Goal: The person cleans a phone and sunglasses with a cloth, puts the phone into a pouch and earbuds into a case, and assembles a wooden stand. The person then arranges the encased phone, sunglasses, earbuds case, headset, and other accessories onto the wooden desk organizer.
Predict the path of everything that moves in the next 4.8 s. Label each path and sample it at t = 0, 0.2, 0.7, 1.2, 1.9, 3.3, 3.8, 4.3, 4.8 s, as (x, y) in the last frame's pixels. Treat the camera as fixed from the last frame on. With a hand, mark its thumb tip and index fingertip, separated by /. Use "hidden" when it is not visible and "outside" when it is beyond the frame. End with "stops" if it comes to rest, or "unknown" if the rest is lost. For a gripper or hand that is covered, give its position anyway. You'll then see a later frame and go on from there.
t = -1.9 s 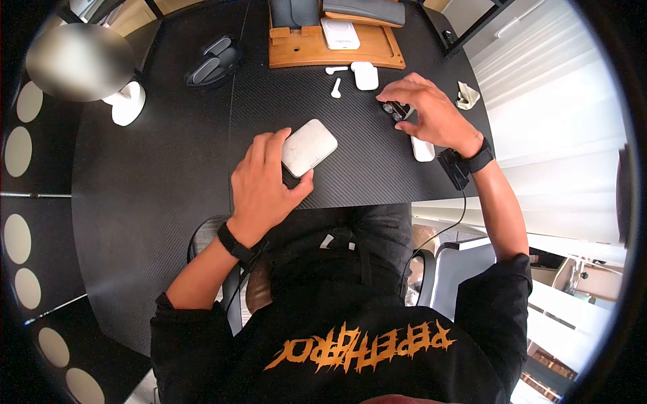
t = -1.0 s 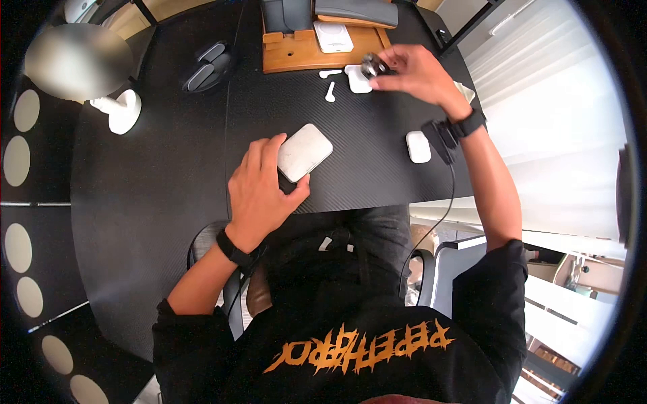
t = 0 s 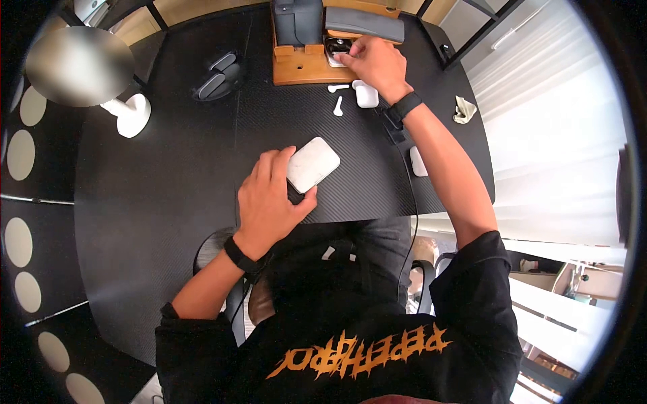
white earbuds case: (366, 95) (366, 95) (370, 106) (358, 119) (358, 119) (297, 167) (293, 157) stops
white earbud: (337, 88) (337, 88) (337, 88) (337, 88) (356, 82) (298, 146) (298, 130) (311, 146) (306, 134)
left hand: (309, 189)/(294, 148) (308, 189)/(291, 149) (308, 189)/(295, 149) (306, 187)/(294, 149) (304, 186)/(293, 148) (305, 180)/(287, 159) (297, 174)/(280, 161) stops
right hand: (339, 61)/(355, 58) (349, 68)/(364, 58) (374, 125)/(378, 97) (355, 96)/(352, 82) (363, 87)/(367, 83) (307, 151)/(301, 139) (316, 142)/(290, 117) (320, 154)/(309, 141) (308, 149)/(305, 138)

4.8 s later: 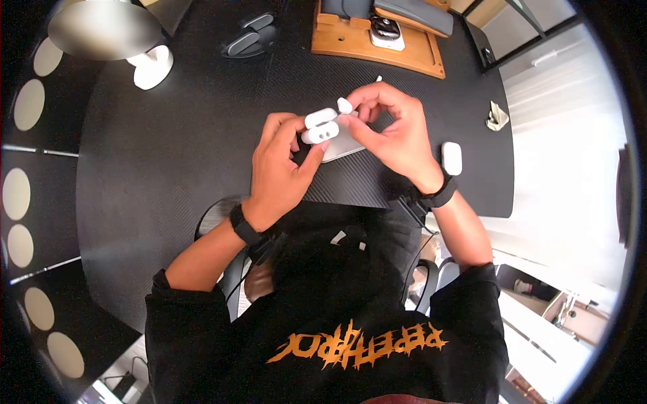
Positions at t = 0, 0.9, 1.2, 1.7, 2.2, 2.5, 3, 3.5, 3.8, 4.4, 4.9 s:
white earbuds case: (320, 128) (308, 135) (307, 135) (316, 128) (319, 125) (320, 125) (320, 126) (322, 125) (323, 125) (317, 125) (318, 127)
white earbud: (345, 106) (324, 123) (322, 126) hidden hidden hidden hidden hidden hidden hidden hidden
white earbud: (379, 79) (379, 79) (379, 79) (376, 86) (374, 76) (371, 79) (363, 84) (362, 84) (354, 90) (316, 115) (336, 116)
left hand: (322, 145)/(310, 127) (317, 142)/(303, 121) (317, 140)/(302, 120) (319, 140)/(304, 119) (317, 139)/(303, 119) (317, 138)/(303, 121) (318, 140)/(304, 120) (319, 142)/(305, 122) (318, 142)/(305, 122) (313, 140)/(301, 116) (319, 140)/(308, 116)
right hand: (345, 123)/(343, 110) (329, 131)/(334, 117) (330, 135)/(332, 122) (371, 95)/(381, 77) (377, 87)/(378, 78) (378, 87)/(378, 79) (373, 87)/(372, 80) (364, 97)/(369, 83) (361, 102)/(364, 89) (331, 131)/(325, 121) (351, 118)/(346, 109)

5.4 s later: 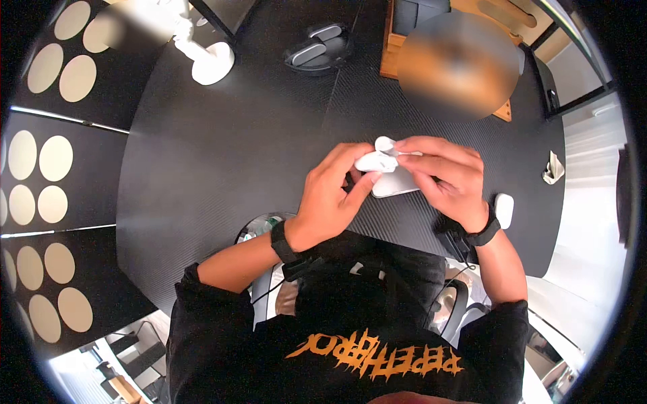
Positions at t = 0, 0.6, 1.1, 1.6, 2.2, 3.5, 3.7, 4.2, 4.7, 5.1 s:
white earbuds case: (376, 159) (376, 159) (377, 160) (375, 161) (377, 160) (458, 105) (499, 91) (503, 87) stops
silver rectangular tin: (395, 180) (395, 180) (395, 180) (395, 180) (395, 180) (405, 172) (404, 171) (405, 170) (405, 167) (393, 173)
left hand: (377, 177)/(373, 150) (375, 175)/(373, 152) (380, 176)/(378, 152) (378, 177)/(374, 153) (378, 176)/(370, 151) (385, 200)/(384, 151) (384, 200)/(386, 152) (380, 195)/(383, 146) (386, 192)/(380, 144) (367, 174)/(362, 147)
right hand: (414, 167)/(403, 160) (418, 163)/(402, 158) (417, 165)/(402, 160) (407, 167)/(397, 162) (397, 177)/(396, 146) (457, 123)/(476, 104) (501, 101)/(514, 94) (502, 98)/(512, 88) (495, 126)/(506, 136) (497, 116)/(504, 122)

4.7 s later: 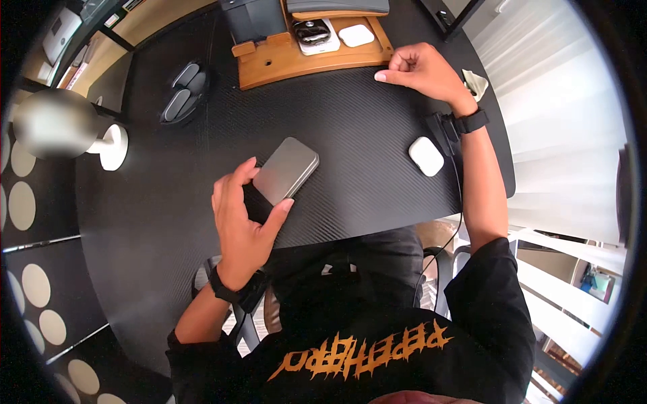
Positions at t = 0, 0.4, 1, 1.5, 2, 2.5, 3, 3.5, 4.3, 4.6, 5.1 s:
white earbuds case: (356, 35) (356, 35) (355, 39) (364, 45) (298, 158) (320, 139) (389, 44) (370, 35) (339, 30) stops
white earbuds case: (426, 157) (426, 157) (426, 157) (426, 157) (426, 157) (426, 157) (426, 157) (426, 157) (426, 157) (426, 157) (411, 171)
silver rectangular tin: (286, 171) (276, 183) (285, 170) (292, 167) (289, 169) (302, 149) (368, 42) (362, 41) (352, 42) (351, 37) (351, 37)
left hand: (284, 201)/(254, 161) (248, 197)/(245, 170) (286, 207)/(257, 165) (283, 204)/(253, 161) (280, 203)/(253, 161) (280, 202)/(253, 159) (282, 202)/(253, 162) (281, 204)/(255, 165) (281, 205)/(262, 167) (277, 204)/(262, 168) (275, 203)/(266, 169)
right hand: (378, 78)/(398, 80) (377, 66)/(390, 68) (369, 61)/(366, 31) (361, 61)/(362, 40) (317, 170)/(293, 146) (328, 159)/(311, 125) (374, 55)/(397, 39) (371, 47)/(379, 29) (359, 53)/(361, 27) (362, 63)/(367, 43) (411, 197)/(405, 149)

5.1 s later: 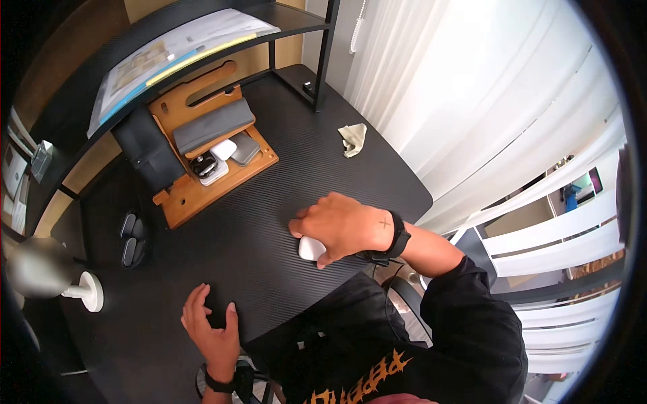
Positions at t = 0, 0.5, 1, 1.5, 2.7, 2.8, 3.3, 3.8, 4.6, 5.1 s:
white earbuds case: (312, 247) (262, 193) (244, 151) (233, 148) (239, 144) stops
left hand: (227, 310)/(208, 288) (228, 311)/(209, 291) (228, 309)/(210, 289) (231, 309)/(209, 291) (229, 309)/(214, 295) (229, 309)/(214, 295) (230, 310)/(213, 296) (230, 310)/(215, 297) (140, 293)/(115, 285) (149, 272)/(131, 257)
right hand: (325, 266)/(303, 232) (269, 211)/(259, 183) (240, 163)/(246, 143) (227, 162)/(242, 145) (235, 160)/(259, 147) (235, 160)/(259, 147) (239, 157)/(256, 144) (236, 167)/(254, 147) (237, 164)/(255, 143) (238, 162)/(254, 143)

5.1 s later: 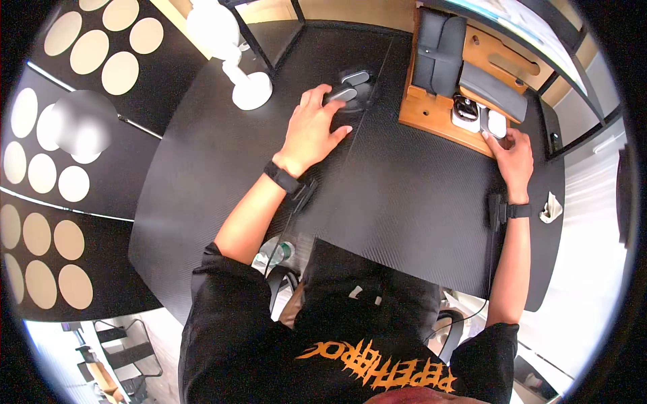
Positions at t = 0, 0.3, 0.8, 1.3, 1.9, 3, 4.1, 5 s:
black and grey headphones: (352, 91) (355, 99) (355, 101) (355, 101) (355, 101) (355, 101) (361, 106) (373, 162)
left hand: (346, 129)/(343, 103) (344, 128)/(342, 106) (219, 46)/(207, 49) (214, 42)/(206, 49) (212, 66)/(211, 65) (244, 76)/(222, 80) (355, 142)/(354, 112) (377, 199)/(388, 158)
right hand: (488, 135)/(505, 135) (488, 136)/(506, 135) (488, 136)/(506, 135) (488, 137)/(506, 135) (489, 137)/(507, 134) (489, 137)/(506, 134) (487, 137)/(505, 130) (473, 144)/(482, 152)

